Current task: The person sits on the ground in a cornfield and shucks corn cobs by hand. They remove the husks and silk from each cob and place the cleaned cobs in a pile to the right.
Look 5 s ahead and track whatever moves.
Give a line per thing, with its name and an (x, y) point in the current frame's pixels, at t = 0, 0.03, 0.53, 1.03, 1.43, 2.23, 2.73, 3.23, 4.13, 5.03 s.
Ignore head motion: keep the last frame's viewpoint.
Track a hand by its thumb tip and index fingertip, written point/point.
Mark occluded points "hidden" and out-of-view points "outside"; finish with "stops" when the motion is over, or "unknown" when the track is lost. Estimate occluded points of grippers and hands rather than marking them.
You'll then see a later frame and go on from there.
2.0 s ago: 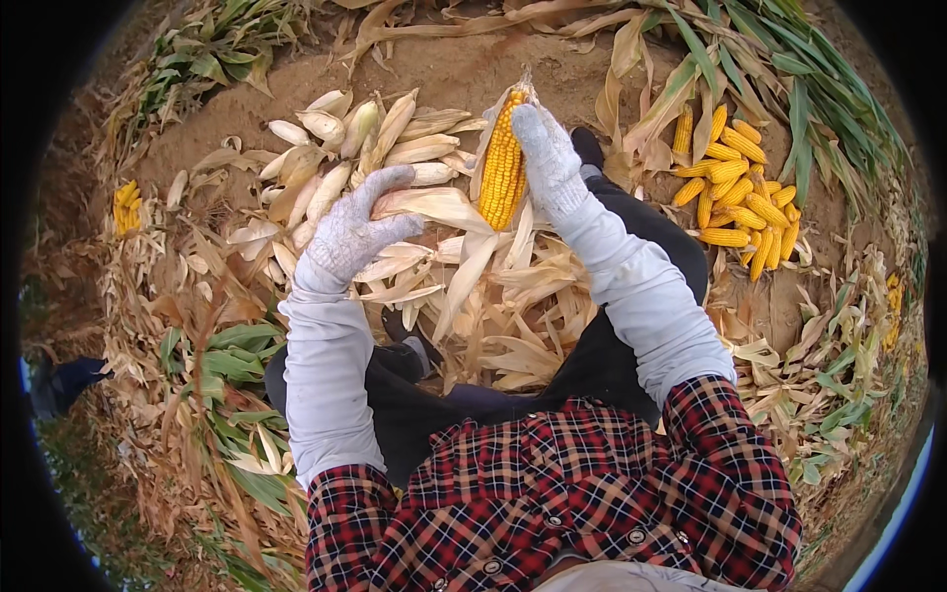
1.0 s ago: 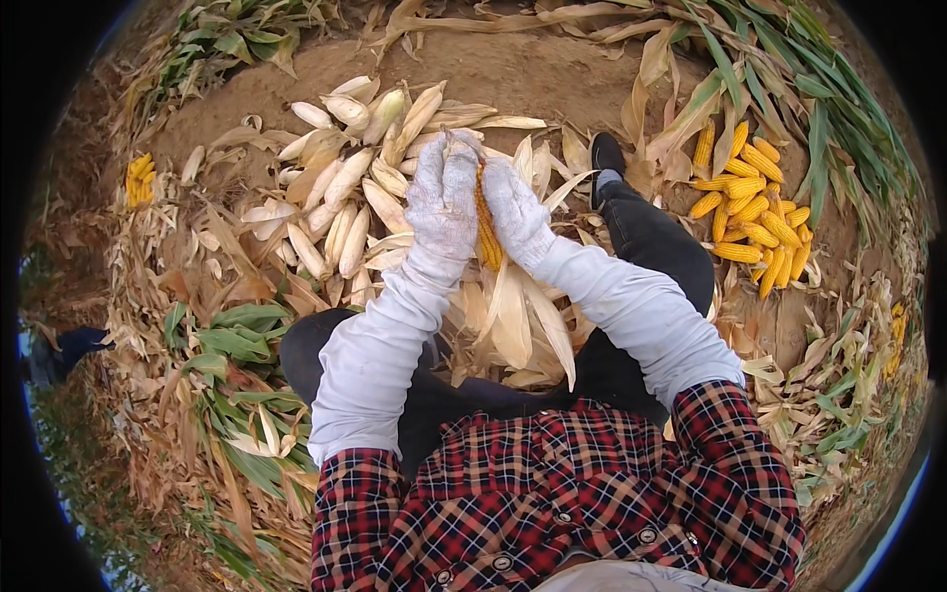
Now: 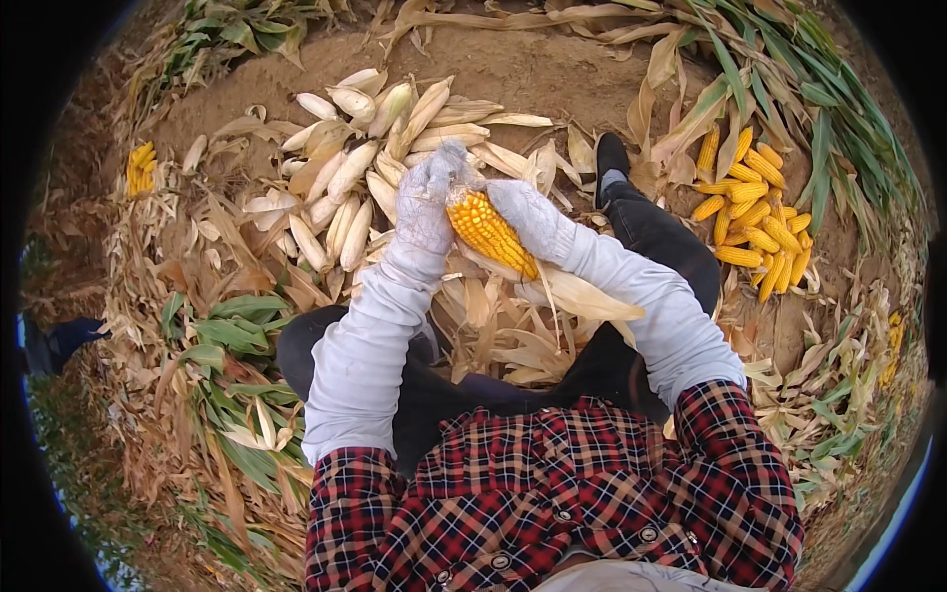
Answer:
yellow corn cob: (490, 231) (490, 231) (516, 182) (515, 179) (570, 129) (522, 174) (459, 221) (487, 234) (478, 325) (489, 307)
bunch of dry corn husks: (570, 293) (570, 293) (534, 297) (508, 285) (494, 184) (467, 156) (342, 140) (408, 115) (371, 194) (446, 249)
left hand: (457, 158)/(454, 152) (454, 156)/(459, 155) (494, 170)/(479, 152) (462, 151)/(471, 150) (378, 152)/(384, 152) (489, 183)/(477, 164) (308, 144)/(333, 120) (436, 143)/(428, 129) (361, 195)/(394, 237) (436, 302)/(425, 243)
right hand: (484, 185)/(459, 202) (488, 181)/(459, 200) (554, 124)/(484, 130) (512, 134)/(508, 137) (593, 103)/(584, 91) (526, 154)/(508, 119) (507, 154)/(450, 189) (474, 193)/(453, 228) (473, 305)/(450, 301) (490, 235)/(444, 269)

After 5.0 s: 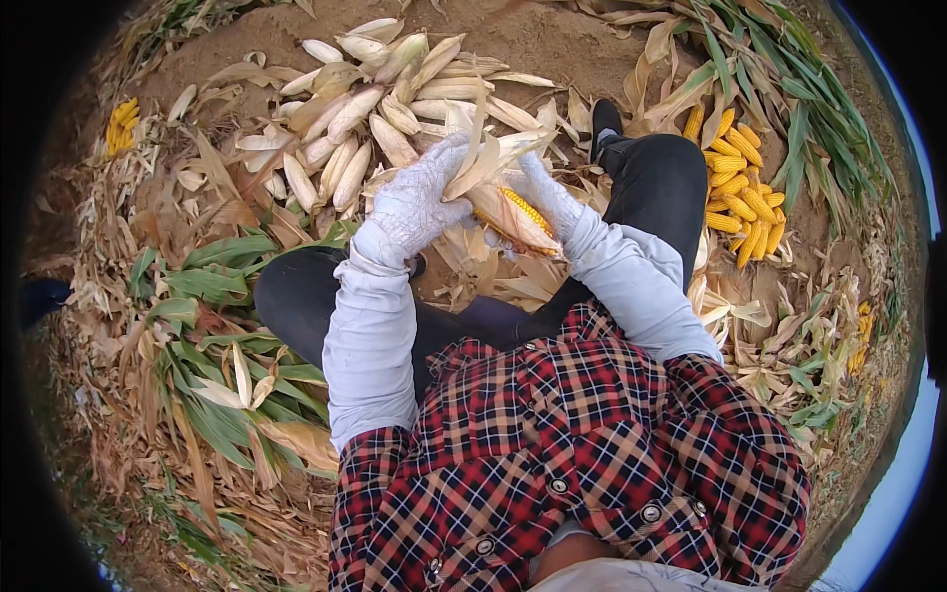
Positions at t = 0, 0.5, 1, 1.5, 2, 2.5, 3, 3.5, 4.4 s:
yellow corn cob: (516, 218) (527, 214) (518, 203) (499, 202) (505, 201) (515, 216) (516, 220) (529, 205) (523, 193)
bunch of dry corn husks: (482, 154) (487, 145) (464, 124) (427, 122) (440, 112) (451, 119) (456, 134) (458, 117) (404, 97)
left hand: (467, 205)/(460, 149) (489, 178)/(475, 148) (475, 166)/(449, 134) (458, 140)/(456, 133) (471, 150)/(471, 135) (474, 139)/(473, 129) (451, 122)/(465, 113) (483, 116)/(487, 125) (459, 102)/(457, 104)
right hand: (526, 146)/(467, 186) (526, 163)/(486, 191) (511, 195)/(488, 169) (490, 227)/(500, 167) (495, 218)/(497, 182) (499, 220)/(486, 201) (497, 224)/(490, 185) (500, 217)/(488, 187) (523, 176)/(489, 178)

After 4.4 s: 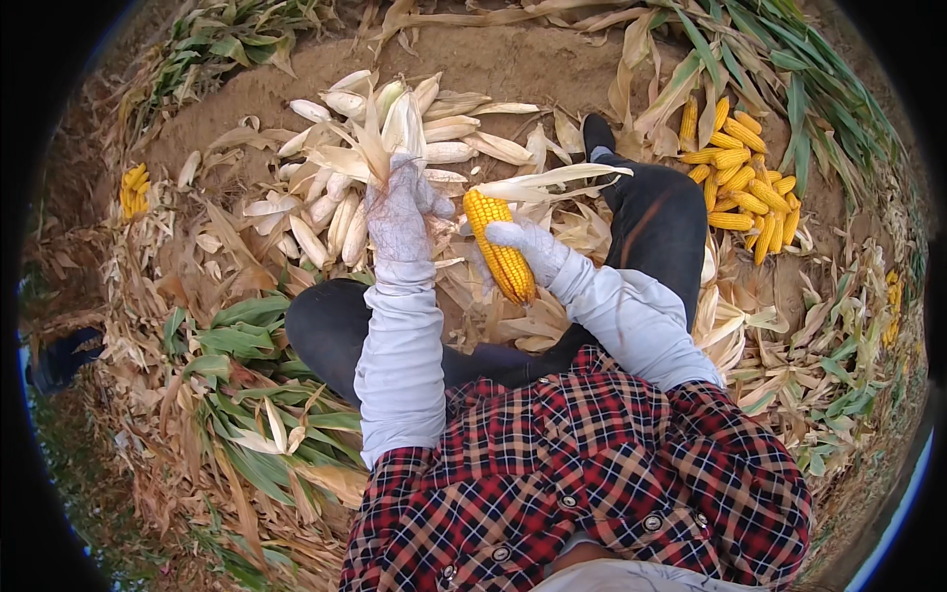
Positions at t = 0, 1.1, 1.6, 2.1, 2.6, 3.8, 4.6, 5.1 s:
yellow corn cob: (499, 246) (483, 234) (490, 260) (560, 179) (551, 185) hidden hidden hidden
corn ear in pale husk: (388, 192) (388, 192) (388, 192) (388, 192) (388, 192) (388, 192) (384, 194) (422, 211)
bunch of dry corn husks: (386, 151) (430, 161) (378, 169) (407, 233) (407, 233) (407, 233) hidden hidden
left hand: (419, 168)/(421, 168) (437, 170)/(449, 177) (396, 177)/(403, 201) (492, 246)/(469, 228) (532, 230)/(517, 230) (444, 217)/(433, 223) (410, 209)/(386, 222) (440, 223)/(441, 225)
right hand: (494, 230)/(467, 232) (481, 265)/(488, 222) (478, 251)/(462, 248) (581, 154)/(542, 158) (571, 157)/(530, 164) (586, 74)/(549, 85) (551, 92)/(522, 111) (529, 113)/(506, 124)

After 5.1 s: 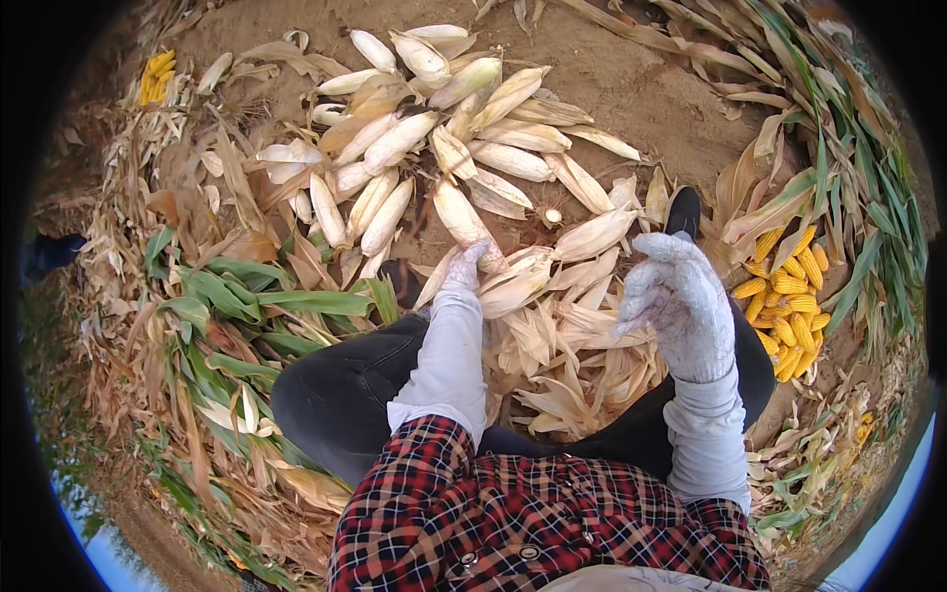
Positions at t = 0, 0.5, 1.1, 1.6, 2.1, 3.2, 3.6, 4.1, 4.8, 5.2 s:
corn ear in pale husk: (466, 223) (617, 221) (705, 240) (652, 265) (636, 264) (638, 297) (656, 326) (638, 316) (609, 303) (609, 300)
left hand: (481, 241)/(479, 238) (582, 269)/(586, 220) (519, 280)/(509, 245) (602, 186)/(605, 162) (629, 173)/(611, 148) (645, 197)/(633, 138) (656, 179)/(651, 151) (626, 210)/(615, 189) (589, 178)/(586, 151) (588, 186)/(554, 169)
right hand: (688, 266)/(644, 244) (635, 220)/(612, 191) (723, 206)/(666, 176) (635, 253)/(606, 208) (583, 284)/(607, 206) (664, 220)/(582, 220) (693, 243)/(568, 298) (677, 236)/(571, 243) (567, 300)/(562, 230) (565, 292)/(572, 235)

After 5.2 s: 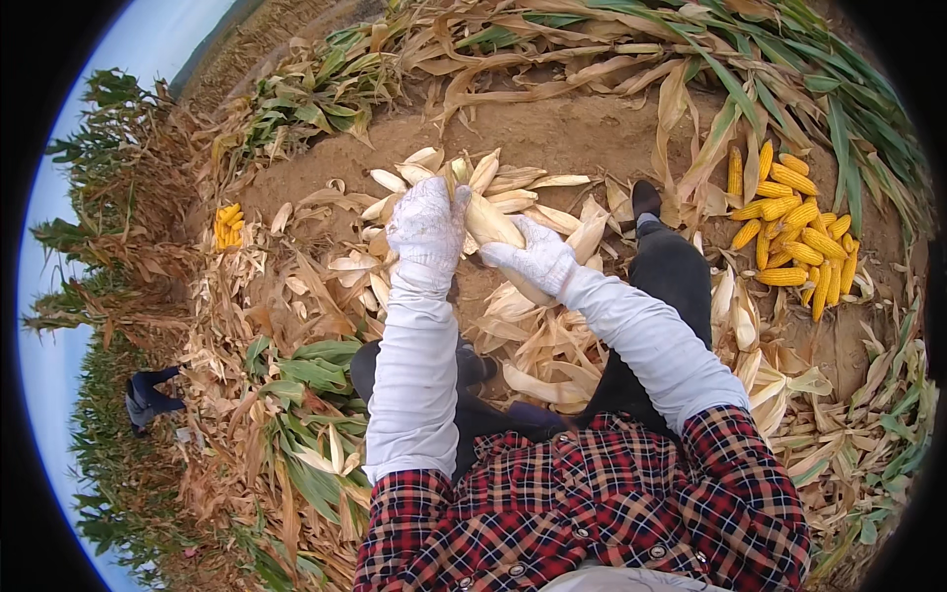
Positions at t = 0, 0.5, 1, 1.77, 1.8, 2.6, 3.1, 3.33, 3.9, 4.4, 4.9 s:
corn ear in pale husk: (502, 241) (505, 235) (505, 239) (510, 261) (513, 258) (553, 216) (546, 210) (540, 210) (532, 226) (529, 234) (497, 289)
left hand: (460, 190)/(443, 191) (456, 216)/(447, 203) (477, 216)/(465, 191) (458, 220)/(471, 220) (460, 222)/(474, 223) (476, 335)/(486, 347) (548, 293)/(516, 258) (552, 278)/(531, 267) (559, 306)/(536, 296) (593, 361)/(582, 335) (495, 306)/(476, 301)
right hand: (485, 252)/(501, 231) (486, 245)/(502, 228) (483, 256)/(502, 226) (507, 209)/(488, 210) (511, 206)/(495, 208) (569, 165)/(553, 177) (535, 182)/(544, 169) (536, 182)/(536, 169) (521, 198)/(516, 197) (514, 198)/(505, 212) (488, 254)/(486, 255)

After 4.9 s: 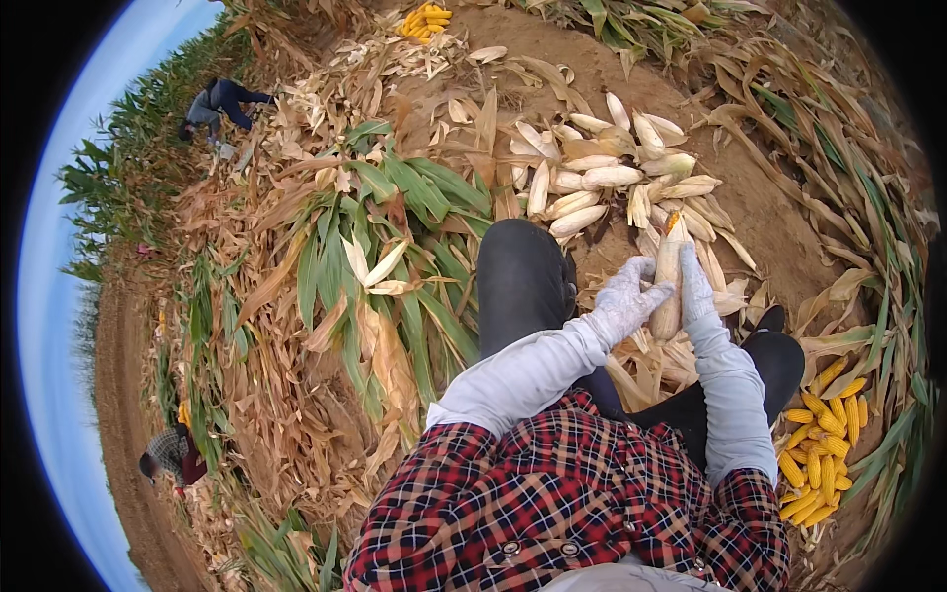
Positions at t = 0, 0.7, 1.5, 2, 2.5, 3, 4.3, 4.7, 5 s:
corn ear in pale husk: (669, 277) (656, 289) (658, 290) (662, 285) (662, 291) (680, 274) (771, 266) (750, 274) (733, 281)
left hand: (668, 289)/(649, 269) (655, 291)/(639, 284) (644, 286)/(637, 280) (646, 278)/(637, 274) (651, 266)/(647, 267) (661, 253)/(664, 255) (662, 312)/(659, 304) (700, 259)/(705, 253) (752, 242)/(747, 214)
right hand: (687, 248)/(673, 245) (667, 265)/(658, 260) (659, 270)/(661, 262) (653, 275)/(671, 252) (659, 278)/(665, 258) (672, 265)/(686, 245) (790, 262)/(777, 248) (766, 268)/(762, 239) (737, 272)/(745, 241)

